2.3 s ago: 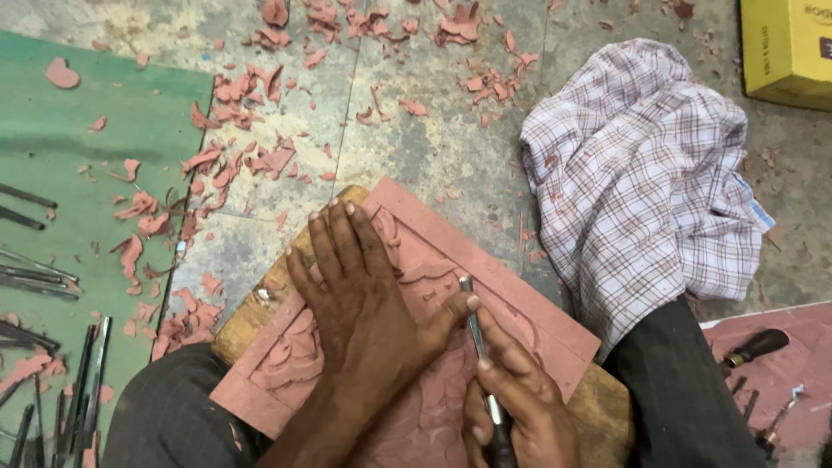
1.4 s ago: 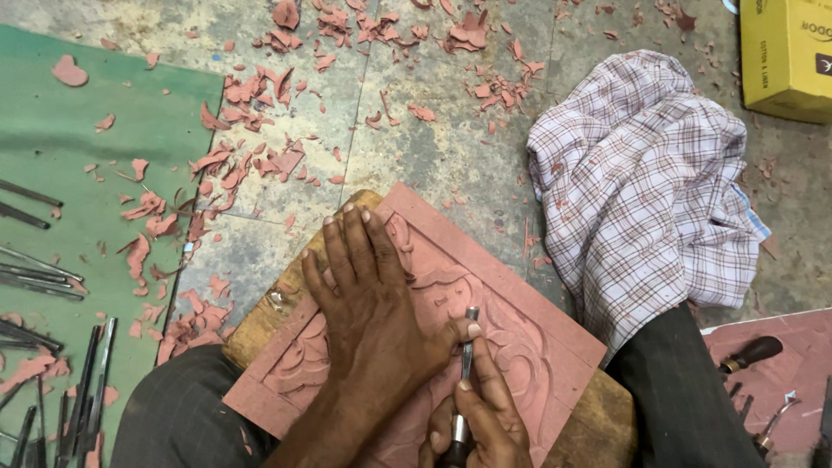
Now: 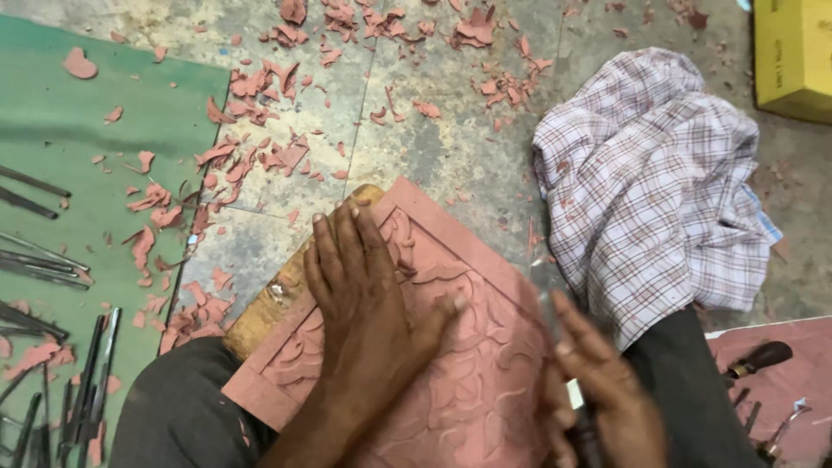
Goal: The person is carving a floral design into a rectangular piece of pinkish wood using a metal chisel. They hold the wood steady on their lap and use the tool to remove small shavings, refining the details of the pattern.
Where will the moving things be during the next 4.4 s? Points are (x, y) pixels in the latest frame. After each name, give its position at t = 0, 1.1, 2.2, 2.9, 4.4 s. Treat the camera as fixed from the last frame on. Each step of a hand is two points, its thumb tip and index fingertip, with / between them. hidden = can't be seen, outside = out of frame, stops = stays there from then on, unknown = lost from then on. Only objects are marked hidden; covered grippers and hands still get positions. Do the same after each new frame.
metal chisel with dark wooden handle: (572, 387) (489, 409) (499, 400) (487, 411) (494, 398)
left hand: (460, 301)/(356, 208) (473, 310)/(357, 210) (475, 302)/(352, 209) (475, 310)/(353, 210) (471, 302)/(348, 208)
right hand: (560, 354)/(543, 295) (489, 385)/(475, 331) (496, 379)/(480, 330) (486, 389)/(476, 337) (489, 374)/(475, 332)

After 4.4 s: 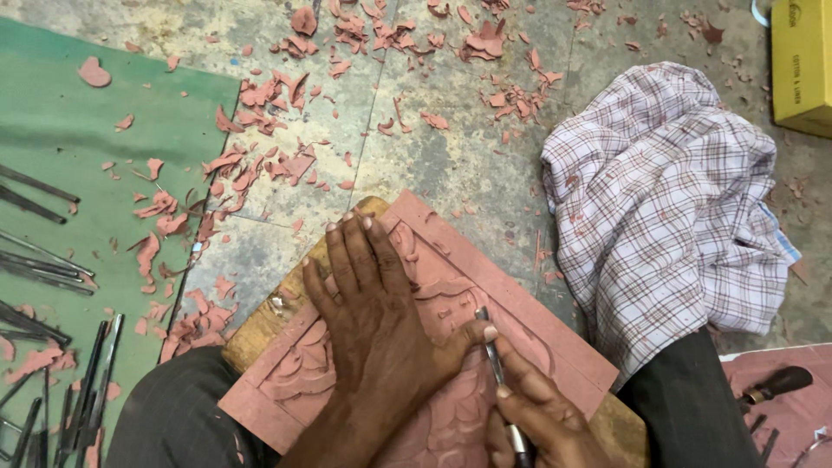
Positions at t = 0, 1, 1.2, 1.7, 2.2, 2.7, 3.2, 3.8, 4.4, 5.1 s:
metal chisel with dark wooden handle: (510, 419) (539, 392) (537, 392) (566, 411) (517, 426) (517, 418) (520, 418) (522, 417) (503, 424) (512, 421)
left hand: (488, 321)/(366, 221) (485, 305)/(363, 219) (482, 306)/(362, 224) (457, 292)/(358, 224) (489, 335)/(365, 228) (481, 325)/(368, 227) stops
right hand: (505, 394)/(491, 348) (528, 370)/(497, 326) (529, 367)/(489, 322) (561, 386)/(527, 330) (517, 402)/(491, 354) (514, 394)/(491, 347) (516, 395)/(495, 354) (514, 393)/(491, 345) (505, 403)/(486, 341) (509, 393)/(489, 341)

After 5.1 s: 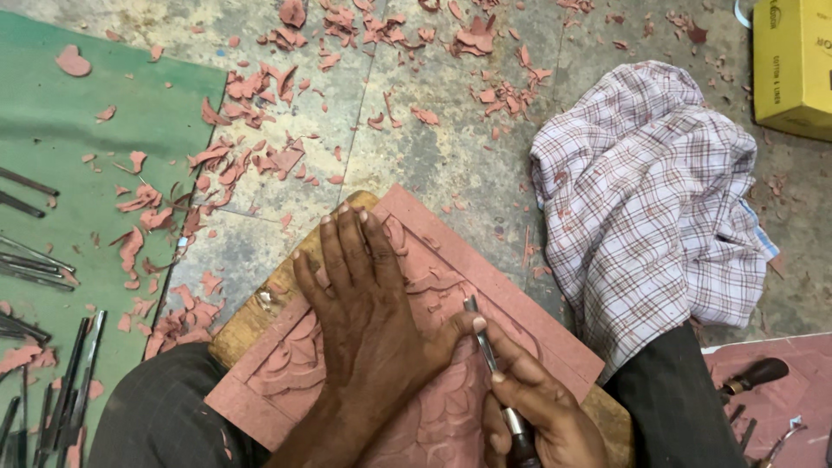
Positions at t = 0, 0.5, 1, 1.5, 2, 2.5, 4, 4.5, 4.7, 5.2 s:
metal chisel with dark wooden handle: (507, 408) (586, 419) outside outside outside outside outside outside outside outside
left hand: (475, 314)/(364, 219) (466, 300)/(362, 214) (360, 372)/(316, 312) outside/(249, 405) outside/(268, 388) outside/(250, 436) outside/(351, 415) outside/(379, 338) outside/(372, 334) (486, 459)/(373, 334)
right hand: (503, 381)/(483, 332) (585, 381)/(558, 306) outside outside outside outside outside/(466, 463) outside/(482, 460) outside/(472, 457) outside/(463, 460)

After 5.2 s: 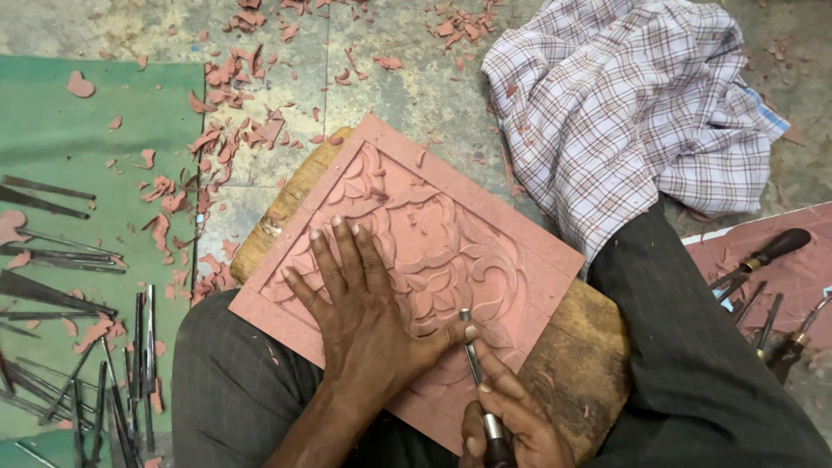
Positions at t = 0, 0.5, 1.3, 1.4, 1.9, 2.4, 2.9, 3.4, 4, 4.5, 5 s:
metal chisel with dark wooden handle: (487, 415) (488, 411) (518, 388) (533, 372) (489, 411) (484, 411) (497, 406) (534, 378) (537, 368) (486, 396) (528, 378)
left hand: (471, 330)/(351, 232) (468, 323)/(351, 230) (457, 309)/(349, 233) (454, 308)/(352, 231) (475, 331)/(348, 230) (471, 323)/(346, 232) (468, 316)/(344, 231) (468, 301)/(343, 230) (475, 313)/(342, 229) (471, 310)/(342, 228) (469, 294)/(349, 230)
right hand: (491, 400)/(471, 351) (488, 394)/(468, 347) (509, 353)/(484, 311) (524, 346)/(498, 299) (490, 397)/(474, 341) (485, 393)/(471, 339) (493, 389)/(477, 336) (518, 357)/(486, 321) (520, 341)/(491, 298) (483, 373)/(472, 325) (513, 357)/(485, 321)

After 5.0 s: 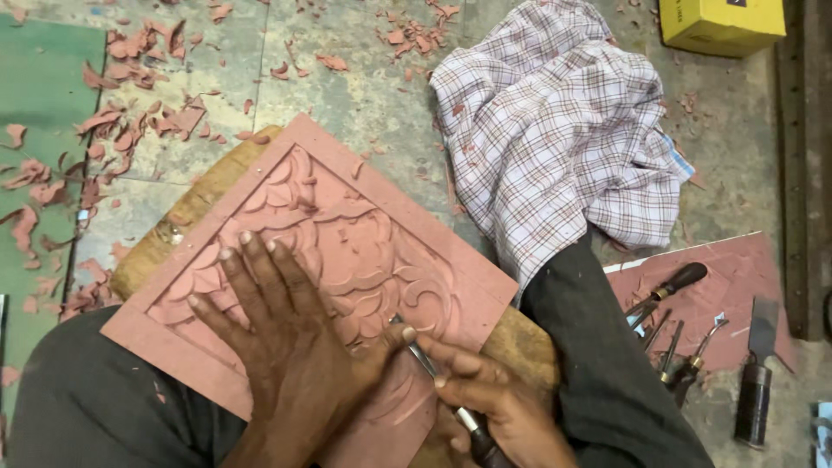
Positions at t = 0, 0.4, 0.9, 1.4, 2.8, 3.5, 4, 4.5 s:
metal chisel with dark wooden handle: (459, 409) (494, 374) (442, 423) (470, 394) outside outside outside outside
left hand: (403, 324)/(270, 249) (410, 341)/(269, 253) (410, 345)/(266, 254) (407, 324)/(267, 248) (345, 419)/(300, 346) outside outside/(225, 434) outside/(177, 415)
right hand: (445, 389)/(418, 348) (473, 348)/(439, 303) (436, 401)/(416, 350) (452, 373)/(421, 334) (582, 451)/(549, 376) outside/(710, 438) outside/(678, 461) outside

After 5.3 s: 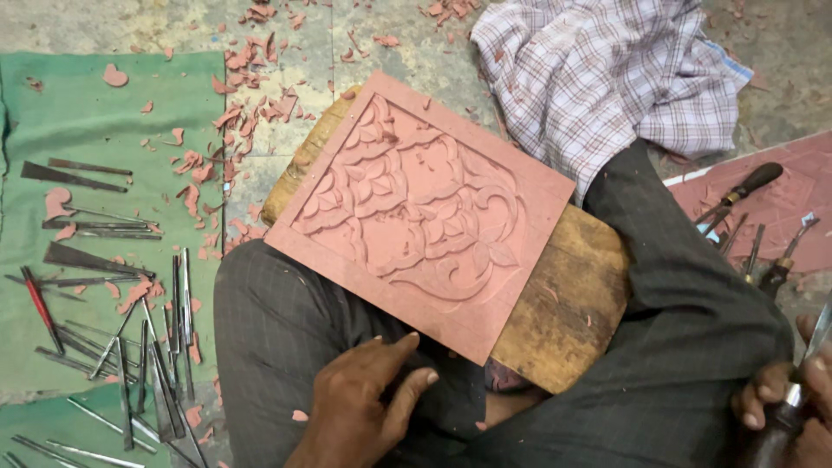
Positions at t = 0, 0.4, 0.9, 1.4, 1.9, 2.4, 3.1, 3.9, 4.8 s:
metal chisel with dark wooden handle: (797, 387) (813, 382) (622, 350) (542, 302) (479, 326) (472, 319) (486, 314) (479, 329) (474, 321)
left hand: (431, 376)/(414, 342) (439, 356)/(423, 332) (436, 274)/(405, 229) (473, 246)/(376, 155) (473, 235)/(375, 144) (472, 229)/(374, 144) stops
right hand: (816, 380)/(792, 352) (799, 358)/(779, 317) (623, 321)/(601, 277) (536, 283)/(519, 247) (481, 299)/(476, 266) (472, 290)/(471, 258) (482, 292)/(472, 255) (478, 310)/(477, 271) (473, 294)/(473, 264)

